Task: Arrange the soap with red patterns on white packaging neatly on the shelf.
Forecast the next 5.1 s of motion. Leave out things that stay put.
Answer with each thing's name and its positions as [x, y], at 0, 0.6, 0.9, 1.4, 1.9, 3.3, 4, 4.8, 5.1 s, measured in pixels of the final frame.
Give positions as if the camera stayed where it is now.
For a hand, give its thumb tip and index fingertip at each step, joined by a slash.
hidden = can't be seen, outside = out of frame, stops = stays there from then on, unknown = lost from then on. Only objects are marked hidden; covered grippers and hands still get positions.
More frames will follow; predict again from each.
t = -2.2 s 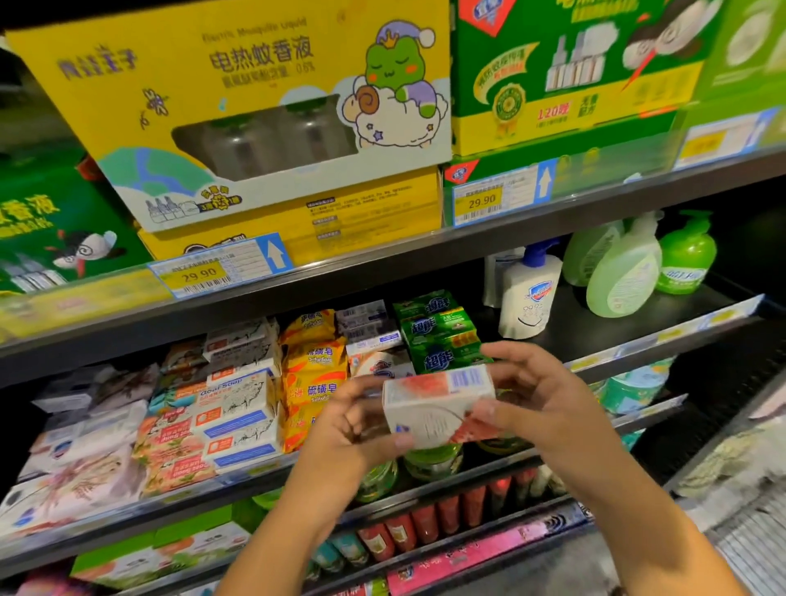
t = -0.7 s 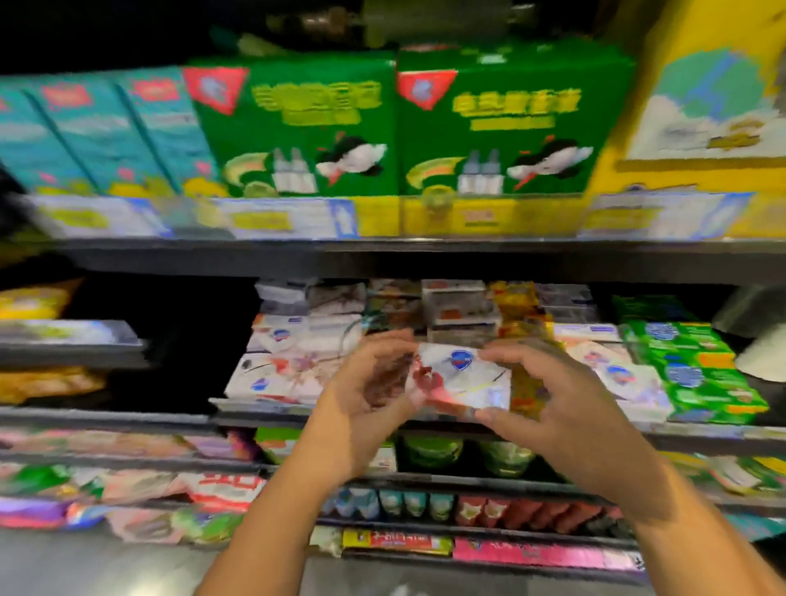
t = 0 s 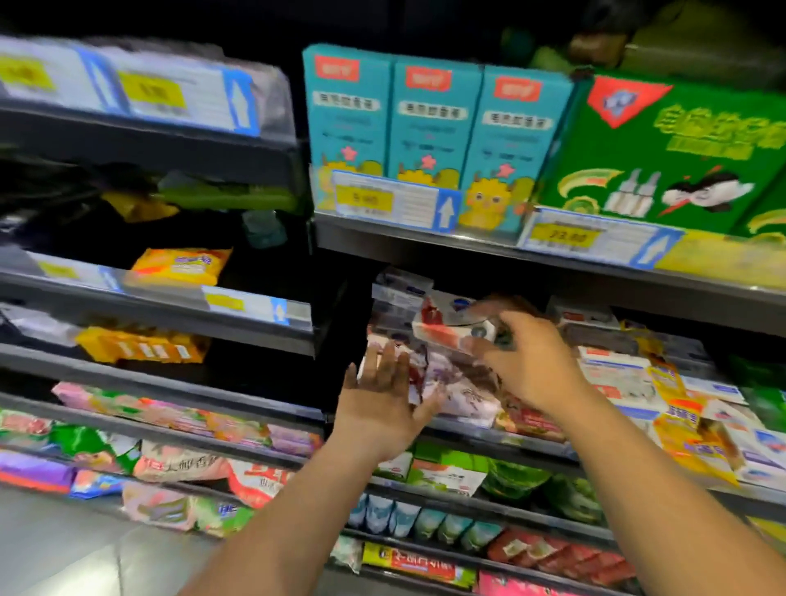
white soap box with red pattern: [452, 322] [391, 304] stops
white and lavender soap box: [757, 451] [757, 451] [757, 451] [757, 451] [757, 451] outside outside [644, 508] [579, 479]
left hand: [436, 401]/[398, 354] [439, 399]/[402, 349] [440, 398]/[402, 348] [439, 399]/[401, 351] [458, 380]/[439, 344] outside outside [652, 544]/[628, 472] [581, 512]/[545, 438]
right hand: [461, 340]/[467, 319] [406, 321]/[397, 315] [417, 337]/[397, 315] [431, 334]/[430, 317] [639, 435]/[628, 403] outside outside [743, 569]/[667, 474] [608, 484]/[615, 440]

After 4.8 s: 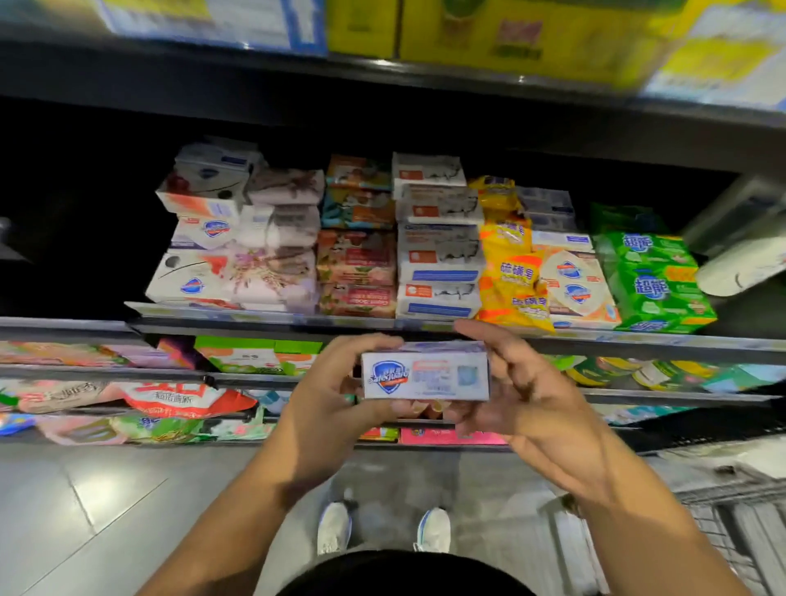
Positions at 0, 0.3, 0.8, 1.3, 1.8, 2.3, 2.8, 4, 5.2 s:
white and lavender soap box: [425, 372] [382, 353] [321, 323] [278, 344] [294, 340] [311, 342] [304, 314] [204, 229] [199, 221]
left hand: [417, 406]/[404, 341] [347, 388]/[326, 317] [265, 342]/[265, 292] [242, 388]/[189, 263] [281, 404]/[246, 297] [254, 308]/[272, 324] [239, 320]/[246, 253] [237, 340]/[194, 267] [319, 245]/[316, 245]
right hand: [471, 420]/[452, 335] [385, 356]/[404, 309] [308, 364]/[314, 306] [213, 417]/[248, 318] [204, 389]/[199, 271] [306, 304]/[318, 322] [296, 300]/[312, 294] [203, 223]/[205, 220] [558, 279]/[566, 259]

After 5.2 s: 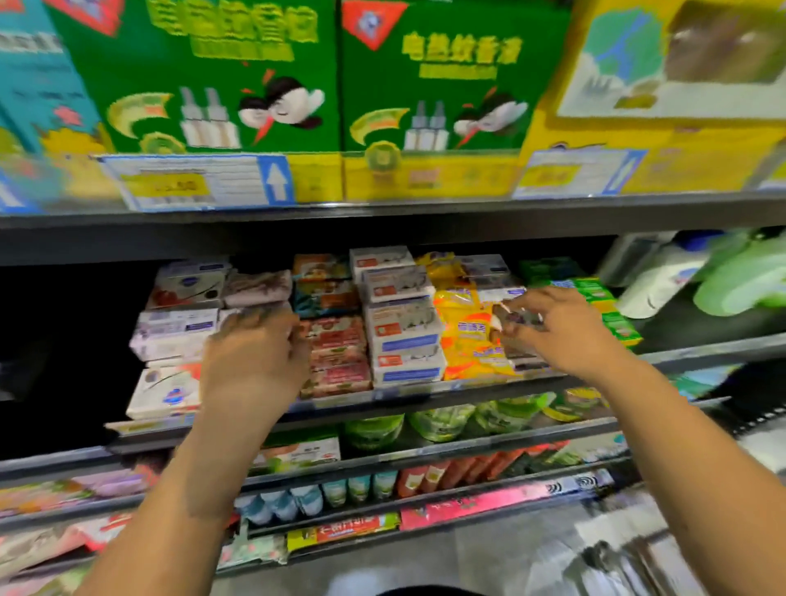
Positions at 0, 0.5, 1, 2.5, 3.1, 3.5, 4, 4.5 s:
white and lavender soap box: [484, 265] [484, 265] [485, 268] [532, 307] [518, 362] [455, 391] [383, 392] [336, 409]
left hand: [293, 337]/[289, 336] [453, 291]/[419, 253] [439, 292]/[416, 248] [443, 288]/[420, 247] [431, 314]/[470, 265] [441, 424]/[439, 363] [361, 447]/[352, 351] [299, 418]/[294, 361]
right hand: [503, 329]/[505, 311] [523, 309]/[515, 269] [506, 295]/[483, 247] [542, 323]/[550, 290] [535, 356]/[543, 340] [506, 379]/[459, 368] [418, 358]/[407, 351] [369, 408]/[381, 369]

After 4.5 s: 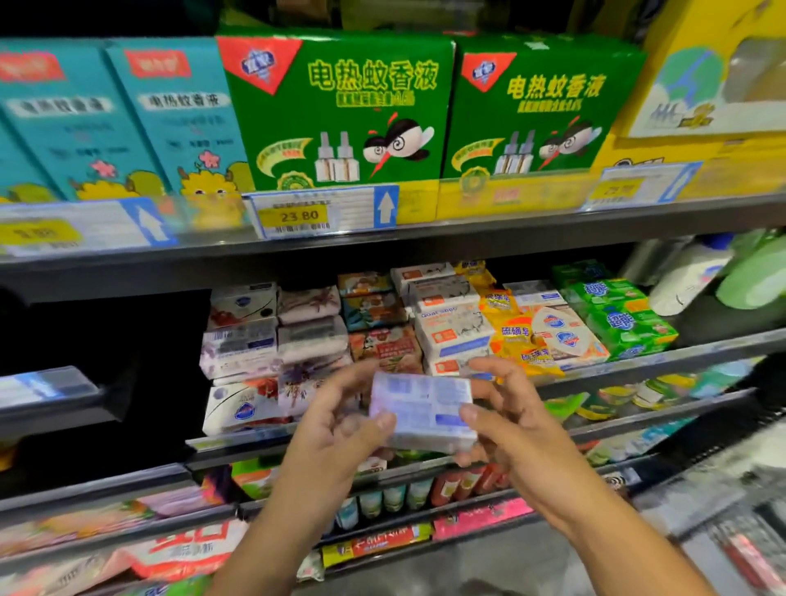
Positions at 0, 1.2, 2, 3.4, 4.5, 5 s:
white and lavender soap box: [422, 412] [586, 382] [641, 416] [372, 378] [227, 373] [237, 379]
left hand: [394, 422]/[380, 369] [593, 402]/[565, 357] [639, 468]/[610, 391] [294, 419]/[275, 382] [201, 500]/[204, 445] [247, 436]/[244, 416]
right hand: [457, 408]/[460, 372] [602, 423]/[593, 364] [662, 438]/[658, 344] [392, 387]/[403, 360] [238, 393]/[232, 370] [423, 357]/[420, 340]

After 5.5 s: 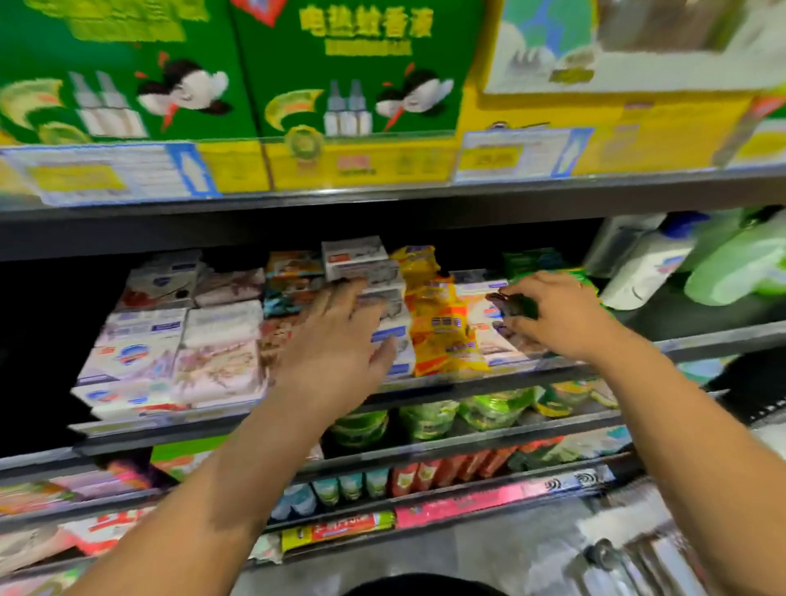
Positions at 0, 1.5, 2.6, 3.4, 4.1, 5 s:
white and pale blue soap box: [479, 285] [483, 270] [549, 387] [498, 399] [511, 398] [524, 417]
left hand: [392, 330]/[384, 298] [419, 313]/[397, 247] [543, 391]/[530, 347] [477, 388]/[450, 347] [526, 429]/[488, 370] [533, 472]/[509, 388]
right hand: [507, 327]/[502, 292] [491, 273]/[488, 243] [601, 369]/[546, 373] [542, 380]/[519, 352] [514, 441]/[517, 376] [528, 445]/[538, 357]

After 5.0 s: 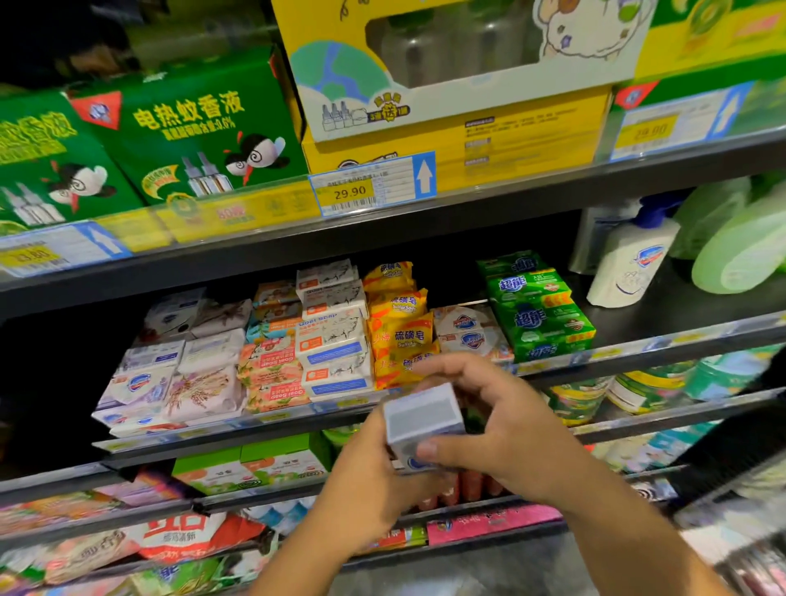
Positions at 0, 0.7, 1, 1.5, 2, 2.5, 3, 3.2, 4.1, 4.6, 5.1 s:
white and pale blue soap box: [424, 424] [423, 407] [416, 372] [280, 377] [139, 356] [149, 320] stops
white and beige soap box: [464, 322] [464, 322] [464, 322] [464, 322] [464, 322] [464, 322] [464, 322] [464, 322] [464, 322] [457, 319] [468, 278]
left hand: [452, 480]/[433, 396] [388, 381]/[405, 389] [386, 390]/[376, 355] [290, 394]/[284, 357] [134, 363]/[129, 345] [137, 324]/[140, 300] [151, 345]/[156, 312] [148, 359]/[145, 333] [379, 342]/[357, 290] [382, 346]/[359, 288] [384, 349]/[360, 293]
right hand: [418, 451]/[417, 366] [464, 381]/[441, 394] [438, 335]/[415, 357] [300, 381]/[291, 329] [296, 331]/[306, 294] [291, 333]/[303, 291] [276, 328]/[302, 289] [280, 328]/[302, 295] [468, 355]/[442, 308] [475, 355]/[454, 292] [468, 297]/[472, 270]

